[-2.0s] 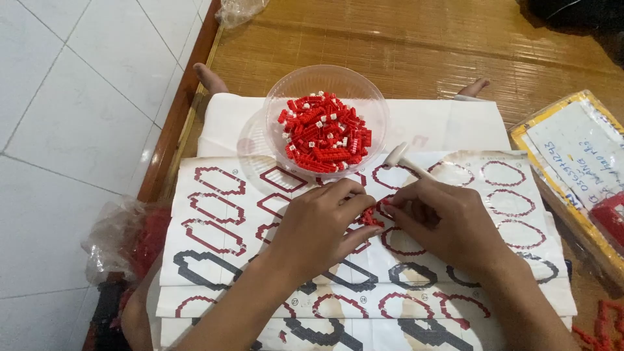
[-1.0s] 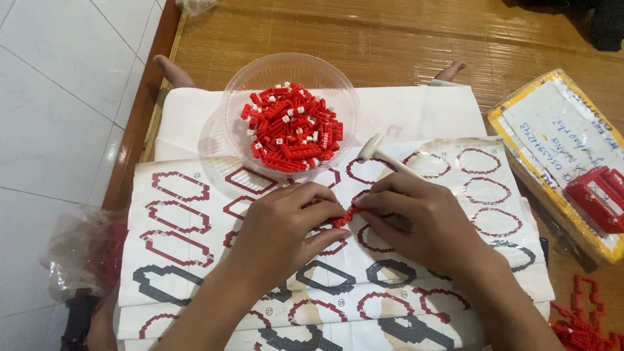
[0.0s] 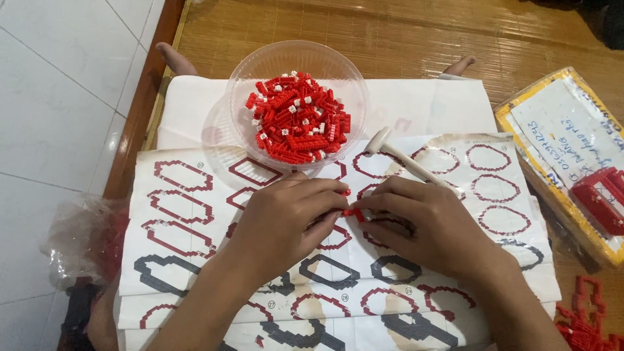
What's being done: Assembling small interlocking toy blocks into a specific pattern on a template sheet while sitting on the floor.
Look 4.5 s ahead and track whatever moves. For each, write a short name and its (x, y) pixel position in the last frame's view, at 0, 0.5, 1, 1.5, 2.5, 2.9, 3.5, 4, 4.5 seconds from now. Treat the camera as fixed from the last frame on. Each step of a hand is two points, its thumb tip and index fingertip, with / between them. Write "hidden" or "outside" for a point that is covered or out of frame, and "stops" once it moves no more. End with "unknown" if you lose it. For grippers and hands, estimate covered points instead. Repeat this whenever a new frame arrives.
left hand: (337, 212)/(345, 205) (347, 219)/(346, 206) (342, 214)/(346, 205) (343, 215)/(344, 206) (343, 214)/(343, 207) (341, 215)/(345, 204) (346, 214)/(345, 209) (345, 235)/(354, 206) (317, 203)/(319, 195)
right hand: (365, 227)/(357, 209) (364, 228)/(358, 211) (364, 225)/(358, 212) (363, 227)/(358, 210) (366, 224)/(354, 209) (363, 225)/(356, 212) (382, 236)/(360, 215) (390, 181)/(390, 171) (345, 226)/(363, 224)

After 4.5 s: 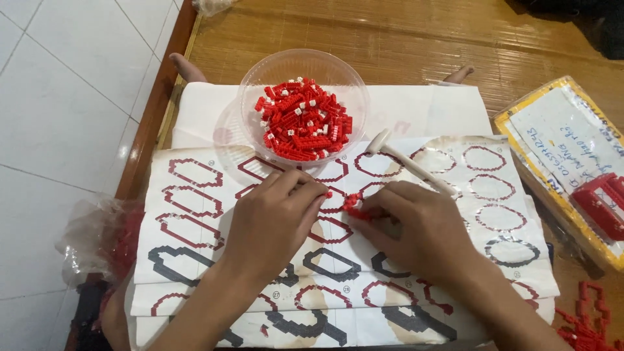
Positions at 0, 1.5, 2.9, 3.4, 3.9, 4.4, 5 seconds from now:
small white plastic hammer: (409, 165) (409, 165) (409, 165) (409, 165) (409, 165) (390, 193) (380, 196)
left hand: (319, 198)/(322, 190) (357, 223)/(354, 194) (356, 224)/(353, 196) (355, 224)/(351, 201) (354, 225)/(351, 197) (355, 220)/(350, 191) (354, 218)/(347, 192)
right hand: (346, 219)/(364, 217) (369, 210)/(360, 185) (365, 207)/(360, 187) (368, 211)/(363, 200) (371, 191)/(366, 183) (399, 195)/(389, 184) (390, 204)/(385, 198)

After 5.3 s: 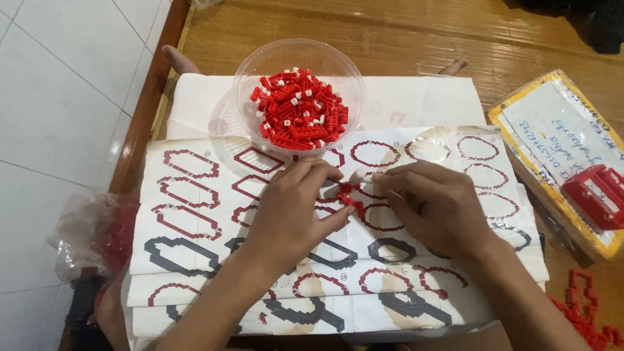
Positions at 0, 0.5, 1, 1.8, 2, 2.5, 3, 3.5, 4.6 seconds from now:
small white plastic hammer: (369, 180) (373, 185) (379, 202) (396, 145) (394, 147) (392, 150) (392, 151) (390, 156) (390, 156)
left hand: (350, 210)/(340, 179) (352, 210)/(339, 180) (350, 215)/(340, 181) (366, 218)/(359, 178) (357, 204)/(354, 199) (354, 205)/(348, 187) (356, 207)/(350, 188) (350, 199)/(347, 189) (347, 198)/(339, 190)
right hand: (385, 190)/(377, 186) (381, 198)/(377, 191) (393, 213)/(386, 205) (397, 148)/(393, 136) (394, 150)/(390, 138) (389, 154)/(387, 142) (389, 156)/(387, 143) (374, 118)/(371, 107) (300, 118)/(293, 125)

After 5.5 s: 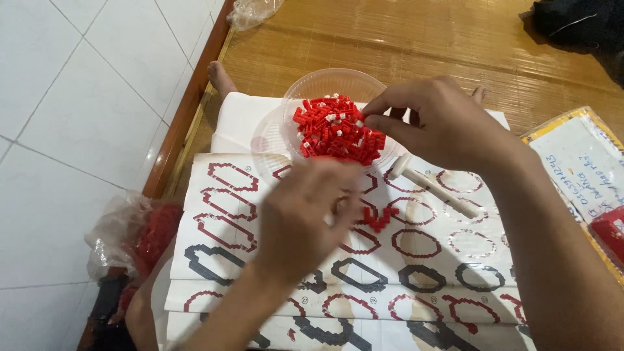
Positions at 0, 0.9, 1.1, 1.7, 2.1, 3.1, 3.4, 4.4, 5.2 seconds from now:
left hand: (353, 184)/(358, 178) (328, 118)/(331, 127) (342, 120)/(334, 122) (322, 124)/(320, 131) (322, 117)/(331, 122) (340, 128)/(346, 113) (346, 121)/(345, 116) (354, 215)/(357, 211) (346, 205)/(350, 198)
right hand: (367, 123)/(365, 121) (380, 124)/(359, 125) (378, 120)/(365, 116) (383, 126)/(366, 123) (381, 124)/(365, 122) (364, 121)/(353, 116) (370, 126)/(360, 122) (410, 208)/(405, 204) (408, 205)/(402, 197)

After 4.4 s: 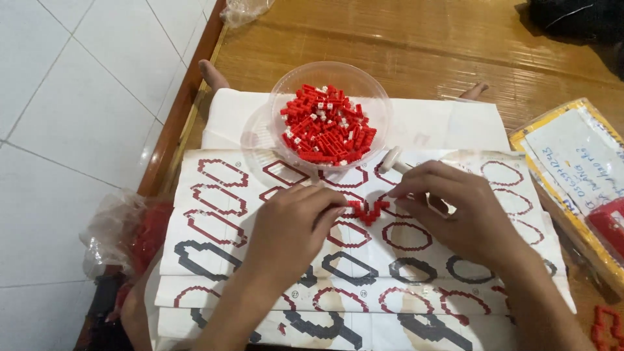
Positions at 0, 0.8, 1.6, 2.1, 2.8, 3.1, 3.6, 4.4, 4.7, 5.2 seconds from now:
small red block: hidden hidden (385, 202) (390, 207) (386, 220) (385, 226) (378, 222) (381, 228) stops
left hand: (342, 209)/(345, 205) (335, 199)/(339, 192) (380, 227)/(365, 204) (361, 219)/(362, 217) (367, 223)/(364, 212) (359, 220)/(370, 212) (361, 230)/(370, 213) (364, 222)/(374, 212) stops
right hand: (399, 201)/(394, 197) (397, 198)/(392, 190) (400, 213)/(392, 201) (394, 218)/(389, 204) (394, 229)/(388, 217) (389, 234)/(381, 221) (387, 231)/(380, 219) (386, 232)/(382, 221) (387, 232)/(382, 220) (389, 231)/(398, 226)

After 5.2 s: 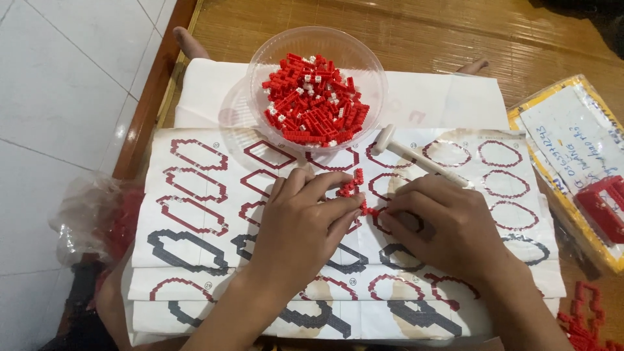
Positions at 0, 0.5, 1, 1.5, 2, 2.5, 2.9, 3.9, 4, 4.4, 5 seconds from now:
small white plastic hammer: (419, 159) (419, 159) (419, 159) (419, 159) (419, 159) (419, 159) (419, 159) (401, 190) (406, 205) (391, 217) (389, 220)
right hand: (380, 217)/(390, 213) (378, 226)/(379, 216) (376, 221)/(372, 212) (375, 220)/(371, 208) (376, 219)/(373, 208) (377, 217)/(373, 209) (372, 221)/(371, 215) (413, 204)/(398, 183) (425, 217)/(409, 206) (419, 224)/(395, 217) (417, 229)/(394, 220)

